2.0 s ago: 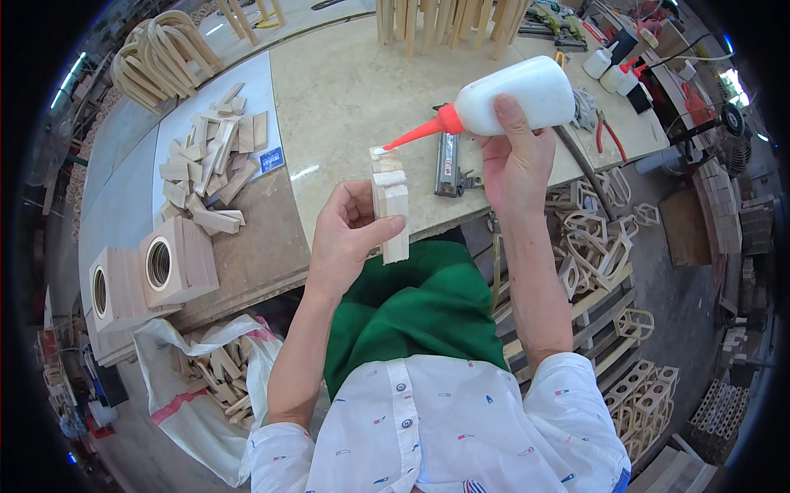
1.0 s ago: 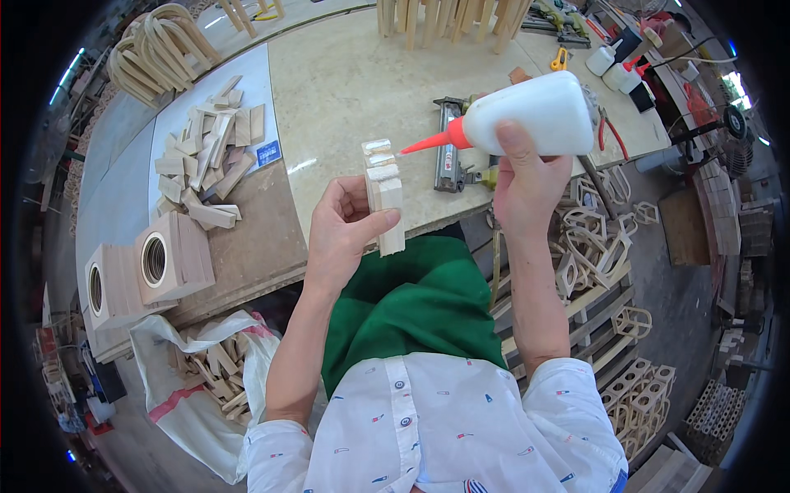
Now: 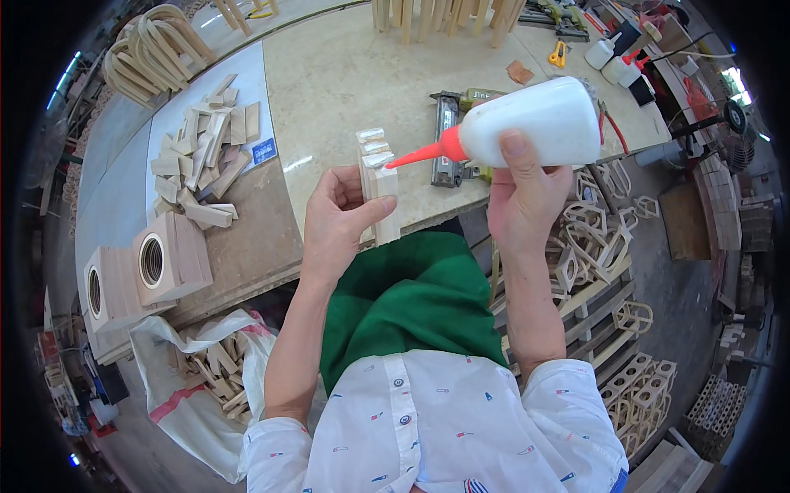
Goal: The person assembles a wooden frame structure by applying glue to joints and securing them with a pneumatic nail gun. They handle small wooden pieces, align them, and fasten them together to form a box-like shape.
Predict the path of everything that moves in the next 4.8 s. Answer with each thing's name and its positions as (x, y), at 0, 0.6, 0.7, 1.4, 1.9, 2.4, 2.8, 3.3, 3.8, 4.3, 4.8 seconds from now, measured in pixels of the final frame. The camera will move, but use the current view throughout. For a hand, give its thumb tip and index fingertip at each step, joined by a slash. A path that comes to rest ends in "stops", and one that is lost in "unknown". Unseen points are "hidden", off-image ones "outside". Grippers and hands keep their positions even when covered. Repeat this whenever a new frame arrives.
white glue bottle with red nozzle: (523, 127) (544, 132) (547, 135) (503, 144) (507, 141) (491, 140) (510, 136) (491, 144) (509, 138) (484, 142) (540, 131)
bundle of short wooden slats: (379, 186) (360, 167) (344, 146) (364, 145) (352, 147) (362, 149) (362, 150) (361, 150) (358, 151) (361, 148) (340, 163)
left hand: (393, 201)/(374, 173) (368, 172)/(351, 153) (345, 139)/(339, 135) (355, 127)/(361, 134) (339, 128)/(356, 140) (351, 131)/(368, 143) (349, 132)/(362, 145) (350, 131)/(365, 145) (343, 134)/(358, 146) (348, 130)/(363, 145) (323, 148)/(334, 146)
right hand: (509, 134)/(525, 101) (544, 132)/(546, 104) (548, 137)/(553, 101) (471, 157)/(508, 107) (481, 153)/(499, 125) (455, 156)/(482, 122) (469, 149)/(494, 122) (452, 159)/(476, 130) (476, 147)/(491, 127) (442, 162)/(472, 123) (521, 134)/(539, 113)

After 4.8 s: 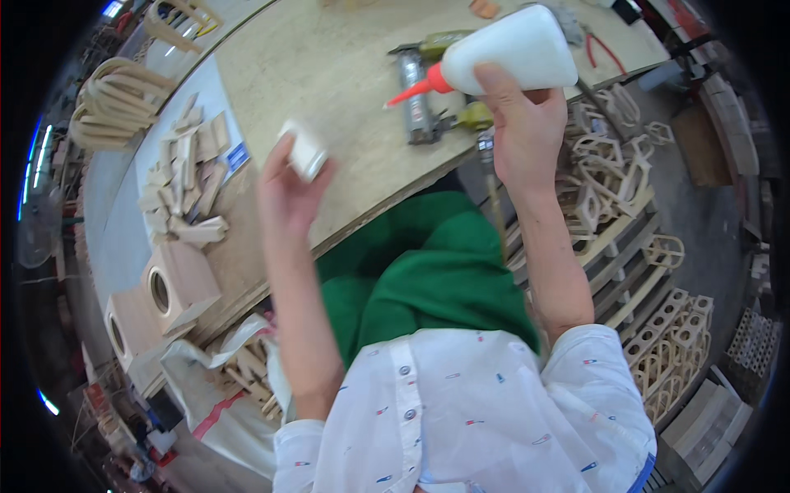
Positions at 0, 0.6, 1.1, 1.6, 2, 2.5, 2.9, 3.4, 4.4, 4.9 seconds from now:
white glue bottle with red nozzle: (504, 57) (538, 69) stops
bundle of short wooden slats: (304, 150) (257, 233) (252, 237) stops
stack of arched wooden frames: outside outside outside outside outside (305, 71) stops
single arched wooden frame: hidden hidden hidden hidden hidden hidden outside (112, 65) (308, 87) (296, 116)
left hand: (284, 140)/(297, 134) (251, 233)/(250, 226) (252, 91)/(238, 79) outside outside (242, 27)/(211, 20) outside/(246, 4) unknown
right hand: (479, 64)/(499, 37) (530, 66)/(537, 67) (483, 88)/(497, 64) (485, 103)/(489, 88) (486, 102)/(491, 88) (488, 95)/(489, 84) (461, 92)/(479, 73) (462, 58)/(475, 38) (372, 119)/(374, 104) (362, 231)/(341, 219)

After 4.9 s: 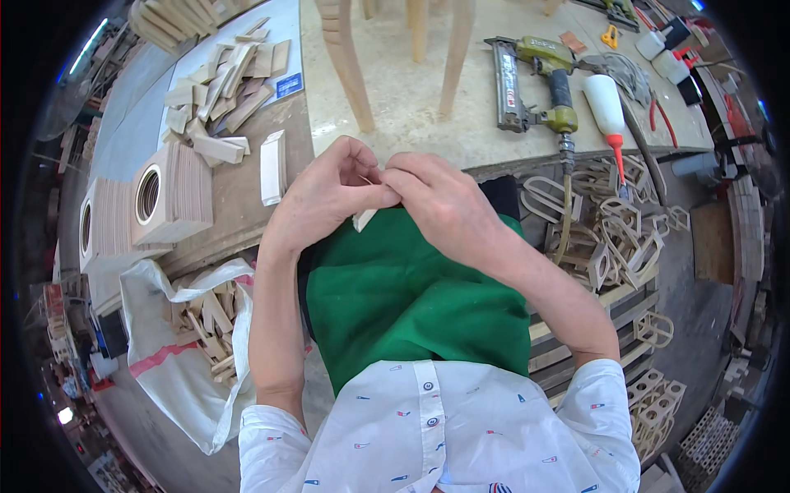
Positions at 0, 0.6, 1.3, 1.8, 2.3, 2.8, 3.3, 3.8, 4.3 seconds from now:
single short wooden slat: (368, 207) (428, 128) (414, 126) (415, 127) (421, 125) (434, 120) stops
green pneumatic nail gun: (537, 78) (537, 78) (537, 78) (537, 78) (537, 78) (532, 87) (461, 205) (452, 201) (452, 203)
single arched wooden frame: (389, 49) (385, 47) (384, 47) (386, 49) (382, 35) (397, 37) (383, 54) (381, 55) (378, 62)
left hand: (393, 191)/(376, 173) (388, 141)/(392, 122) (394, 151)/(397, 124) (394, 149)/(407, 119) (389, 149)/(390, 141) (399, 144)/(397, 134) (397, 145)/(401, 127) (396, 143)/(406, 121) (395, 144)/(403, 120)
right hand: (407, 196)/(392, 174) (452, 127)/(447, 121) (429, 125)/(428, 120) (430, 126)/(427, 120) (514, 79)/(520, 60) (548, 71)/(549, 76) (485, 212)/(473, 204) (471, 207)/(458, 195) (471, 208)/(458, 198)

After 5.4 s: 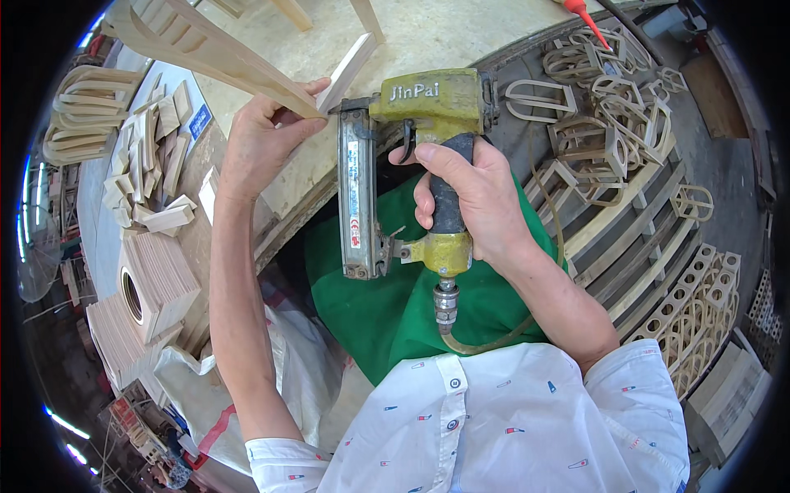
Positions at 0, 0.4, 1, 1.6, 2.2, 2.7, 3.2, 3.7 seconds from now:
green pneumatic nail gun: (410, 148) (411, 149) (462, 72) (453, 74) (524, 5) (451, 82) (444, 83) (442, 84)
single arched wooden frame: (241, 47) (238, 45) (224, 29) (221, 38) (245, 42) (235, 44) stops
left hand: (320, 122)/(320, 99) (316, 125)/(317, 99) (344, 66)/(342, 23) (342, 69)/(348, 34) (352, 69)/(357, 32) (349, 65)/(361, 29) stops
right hand: (426, 148)/(412, 142) (426, 147)/(411, 147) (485, 47)/(466, 52) (469, 50)/(453, 56) (533, 60)/(525, 42) (470, 97)/(442, 63) (468, 101)/(435, 68) (461, 107)/(433, 74)

